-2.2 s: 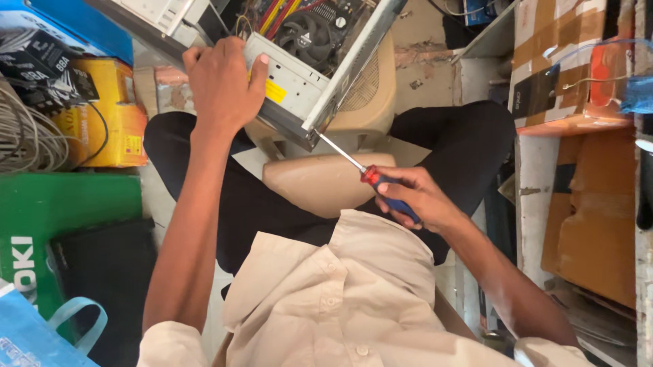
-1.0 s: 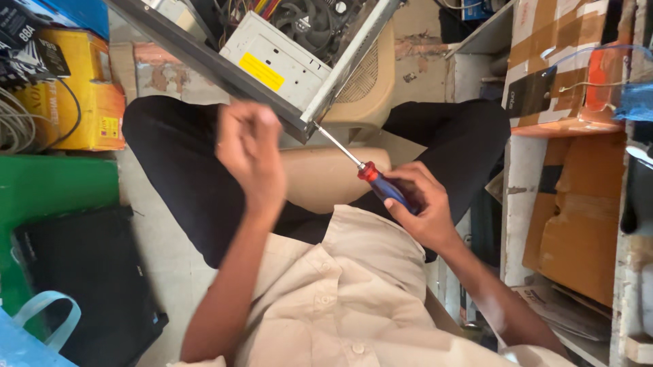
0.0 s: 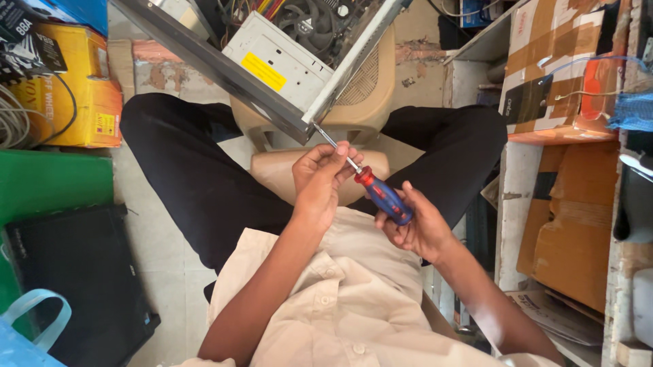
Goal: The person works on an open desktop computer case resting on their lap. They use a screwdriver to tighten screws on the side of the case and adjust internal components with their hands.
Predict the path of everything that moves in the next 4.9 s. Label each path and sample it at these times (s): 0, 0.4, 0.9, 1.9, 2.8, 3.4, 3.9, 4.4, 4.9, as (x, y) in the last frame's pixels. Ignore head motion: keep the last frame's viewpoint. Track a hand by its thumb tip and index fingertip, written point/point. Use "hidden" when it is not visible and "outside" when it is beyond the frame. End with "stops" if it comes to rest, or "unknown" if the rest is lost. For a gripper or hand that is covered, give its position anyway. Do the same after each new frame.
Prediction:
left hand: (343, 149)/(345, 149) (342, 147)/(340, 151) (341, 148)/(342, 149) (338, 146)/(343, 143) (336, 146)/(343, 142) (342, 144)/(343, 148) (335, 146)/(346, 135) (317, 136)/(323, 123) (308, 131)/(315, 127)
right hand: (408, 183)/(373, 195) (379, 202)/(391, 173) (413, 183)/(377, 185) (415, 185)/(390, 179) (415, 184)/(383, 181) (384, 207)/(393, 172) (398, 195)/(383, 180) (386, 204)/(385, 174) (384, 210)/(384, 180)

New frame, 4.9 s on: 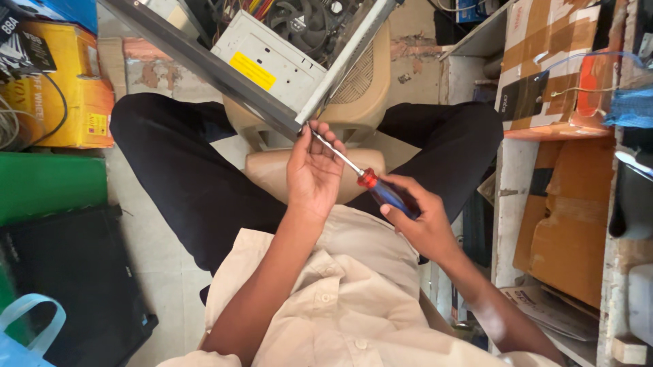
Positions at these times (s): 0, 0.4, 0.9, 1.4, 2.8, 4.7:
screwdriver with red and blue handle: (367, 179) (360, 194) (422, 195) (411, 185) (298, 204) (298, 192)
small metal screw: (309, 128) (337, 155) (379, 194) (380, 204) hidden hidden
left hand: (305, 131)/(312, 127) (321, 145)/(326, 143) (374, 199)/(375, 191) (379, 208)/(382, 189) (268, 156)/(287, 190) (265, 142)/(282, 178)
right hand: (383, 210)/(382, 179) (371, 216)/(371, 191) (383, 196)/(381, 194) (381, 204)/(383, 202) (615, 144)/(614, 149) (539, 160)/(572, 109)

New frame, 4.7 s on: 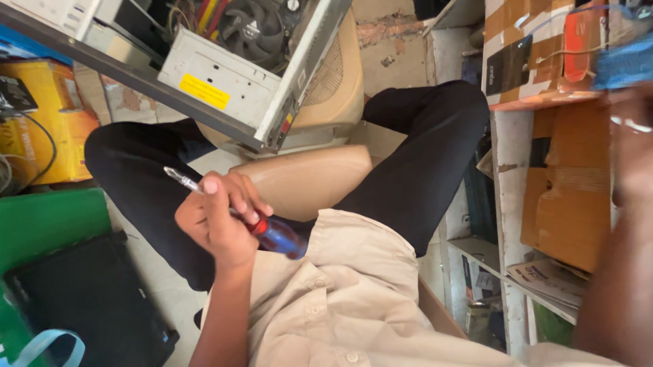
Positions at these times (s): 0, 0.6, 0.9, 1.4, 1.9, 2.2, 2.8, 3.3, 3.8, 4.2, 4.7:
screwdriver with red and blue handle: (256, 223) (355, 187) (336, 186) (330, 184) (330, 181) (327, 185) stops
left hand: (209, 181)/(240, 210) (166, 140)/(200, 142) (219, 64)/(181, 32) (215, 69)/(193, 45) (218, 70)/(191, 44) (220, 73)/(189, 46) (224, 74)/(183, 40) (224, 74)/(182, 47) (169, 132)/(162, 135) (298, 168)/(292, 172) (301, 168)/(300, 168)
right hand: (514, 146)/(542, 87) (365, 213)/(364, 196) (350, 206)/(350, 192) (345, 203)/(345, 192) (347, 193)/(344, 201) (344, 186)/(326, 192) (336, 200)/(337, 187) (333, 205)/(338, 185) (331, 209)/(336, 186) stops

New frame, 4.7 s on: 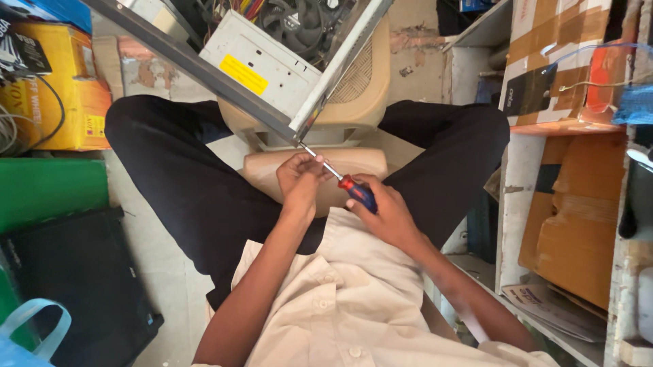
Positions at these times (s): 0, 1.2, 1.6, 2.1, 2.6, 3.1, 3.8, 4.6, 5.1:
left hand: (321, 158)/(320, 158) (320, 158)/(324, 155) (321, 159)/(324, 152) (320, 160)/(321, 150) (307, 153)/(307, 143) (299, 147)/(304, 138) (299, 146)/(304, 138) (318, 160)/(319, 158) (299, 149)/(305, 140)
right hand: (350, 203)/(355, 177) (362, 193)/(354, 179) (361, 197)/(354, 183) (364, 206)/(363, 178) (359, 208)/(361, 179) stops

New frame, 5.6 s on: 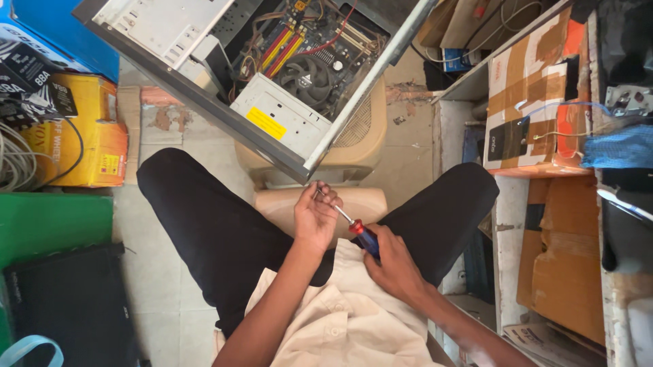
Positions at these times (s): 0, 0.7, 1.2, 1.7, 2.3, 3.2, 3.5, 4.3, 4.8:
screwdriver with red and blue handle: (356, 226) hidden hidden hidden hidden (385, 201) (372, 193) (371, 191) (375, 188)
small metal screw: (317, 191) (393, 227) hidden hidden hidden hidden hidden hidden hidden
left hand: (314, 184)/(319, 186) (394, 233)/(386, 241) (393, 230)/(392, 238) (392, 227)/(393, 236) (389, 227)/(389, 237) (353, 162)/(320, 126) (290, 77)/(267, 40) (298, 87)/(278, 53) (298, 89)/(279, 57)
right hand: (366, 254)/(368, 227) (399, 238)/(399, 225) (579, 181)/(571, 178) outside outside (385, 228)/(390, 209) (376, 211)/(375, 189) (376, 208)/(376, 189) (386, 197)/(374, 192)

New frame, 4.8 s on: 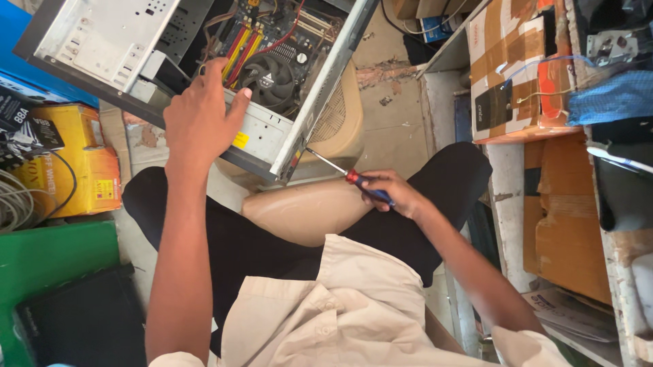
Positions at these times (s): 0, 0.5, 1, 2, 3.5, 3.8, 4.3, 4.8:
left hand: (247, 91)/(222, 61) (246, 92)/(221, 60) (245, 93)/(222, 67) (237, 89)/(216, 68) (331, 163)/(329, 165) (327, 164)/(330, 162) (333, 164)/(329, 167) (328, 165)/(333, 161)
right hand: (365, 186)/(353, 182) (365, 185)/(352, 185) (362, 182)/(358, 178) (359, 189)/(360, 174) (353, 195)/(356, 180) (364, 202)/(361, 190) (360, 207)/(367, 181) (364, 206)/(360, 187)

